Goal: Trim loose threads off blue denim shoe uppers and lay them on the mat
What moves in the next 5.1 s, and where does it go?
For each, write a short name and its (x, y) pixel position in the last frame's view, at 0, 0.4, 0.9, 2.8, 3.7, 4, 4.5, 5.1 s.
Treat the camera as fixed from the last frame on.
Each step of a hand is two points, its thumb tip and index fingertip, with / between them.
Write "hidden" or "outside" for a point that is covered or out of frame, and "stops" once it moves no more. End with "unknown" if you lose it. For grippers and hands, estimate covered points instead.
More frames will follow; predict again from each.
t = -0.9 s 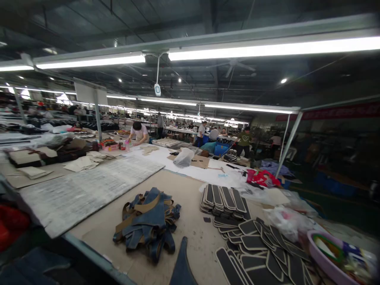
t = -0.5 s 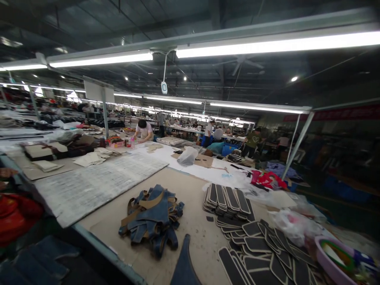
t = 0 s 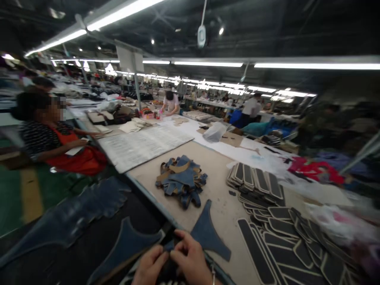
blue denim shoe upper: (169, 252) (174, 261) (178, 260) (188, 178) stops
blue denim shoe upper: (126, 244) (126, 244) (126, 244) (114, 246) (148, 243) (151, 247) (147, 247) (153, 244)
left hand: (172, 253)/(167, 264) (168, 255)/(161, 269) (168, 251)/(162, 264) (98, 261)/(96, 266) (150, 258)/(158, 245) (153, 254)/(156, 254) (149, 252)/(153, 253) (156, 254)/(156, 253)
right hand: (172, 253)/(174, 236) (170, 257)/(175, 272) (173, 246)/(175, 273) unknown

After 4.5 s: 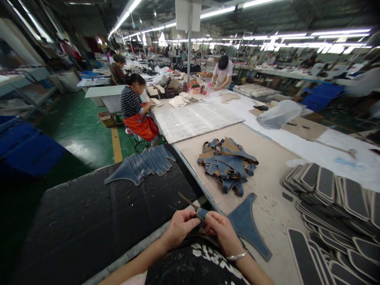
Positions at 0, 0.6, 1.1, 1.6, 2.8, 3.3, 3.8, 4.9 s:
blue denim shoe upper: (202, 216) (206, 214) (206, 219) (207, 223) (210, 224) (188, 212) (202, 216) (189, 224)
left hand: (201, 220)/(203, 221) (205, 223)/(203, 221) (203, 218)/(198, 226) (204, 223)/(197, 229) unknown
right hand: (205, 217)/(206, 224) (208, 219)/(213, 227) (206, 220)/(212, 230) (202, 227)/(209, 241) (217, 218)/(217, 225) (202, 231)/(197, 234) (204, 205)/(205, 210) (192, 225)/(188, 224)

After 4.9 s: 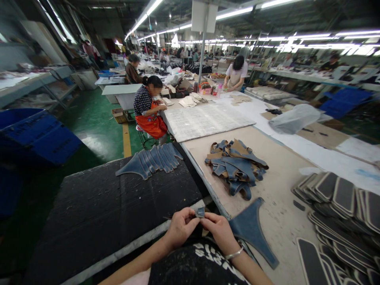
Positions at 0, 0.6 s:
right hand: (201, 220)/(197, 219) (202, 221)/(202, 230)

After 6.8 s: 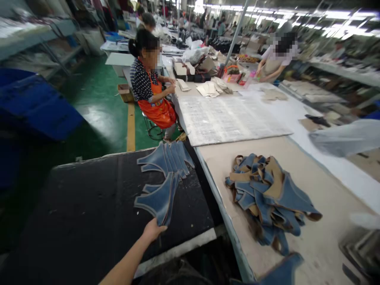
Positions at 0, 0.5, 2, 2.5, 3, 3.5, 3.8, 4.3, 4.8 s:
blue denim shoe upper: (158, 202) (162, 237) outside (231, 268) outside outside outside outside outside
blue denim shoe upper: (163, 198) (158, 204) stops
left hand: (164, 227)/(161, 226) (171, 225)/(170, 233) outside/(215, 275) outside/(216, 270) outside outside outside outside outside

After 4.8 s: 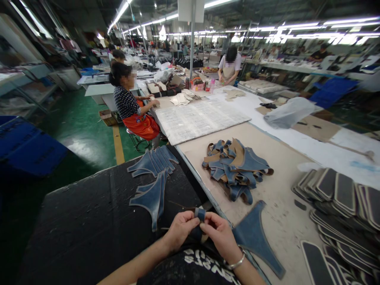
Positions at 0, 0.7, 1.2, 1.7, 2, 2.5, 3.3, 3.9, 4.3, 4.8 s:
blue denim shoe upper: (200, 217) (202, 223) (207, 221) (194, 218) (212, 208) (209, 204) (198, 215) (200, 222) (199, 219) (200, 218)
left hand: (201, 219)/(202, 224) (202, 220)/(202, 226) (206, 229)/(205, 232) (195, 194)/(200, 197) (194, 200)/(207, 213) (198, 235)/(201, 235) (199, 224)/(198, 226) (200, 221)/(196, 229) (201, 220)/(195, 230) (202, 222)/(196, 233)
right hand: (201, 223)/(202, 222) (202, 223)/(207, 234) (209, 218)/(208, 224) unknown

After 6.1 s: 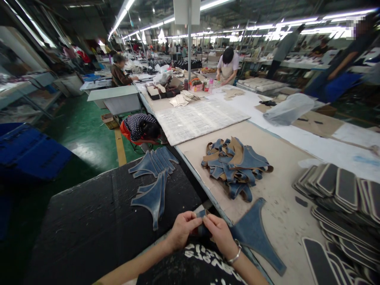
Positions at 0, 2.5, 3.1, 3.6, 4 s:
blue denim shoe upper: (201, 220) (261, 170) stops
blue denim shoe upper: (152, 199) (150, 197) (168, 194) (179, 199) hidden
blue denim shoe upper: hidden (152, 193) (164, 189) (168, 189) (172, 196)
left hand: (202, 220)/(198, 225) (158, 217)/(153, 218) (175, 199)/(178, 206) (189, 231)/(187, 228) (186, 219)/(176, 199)

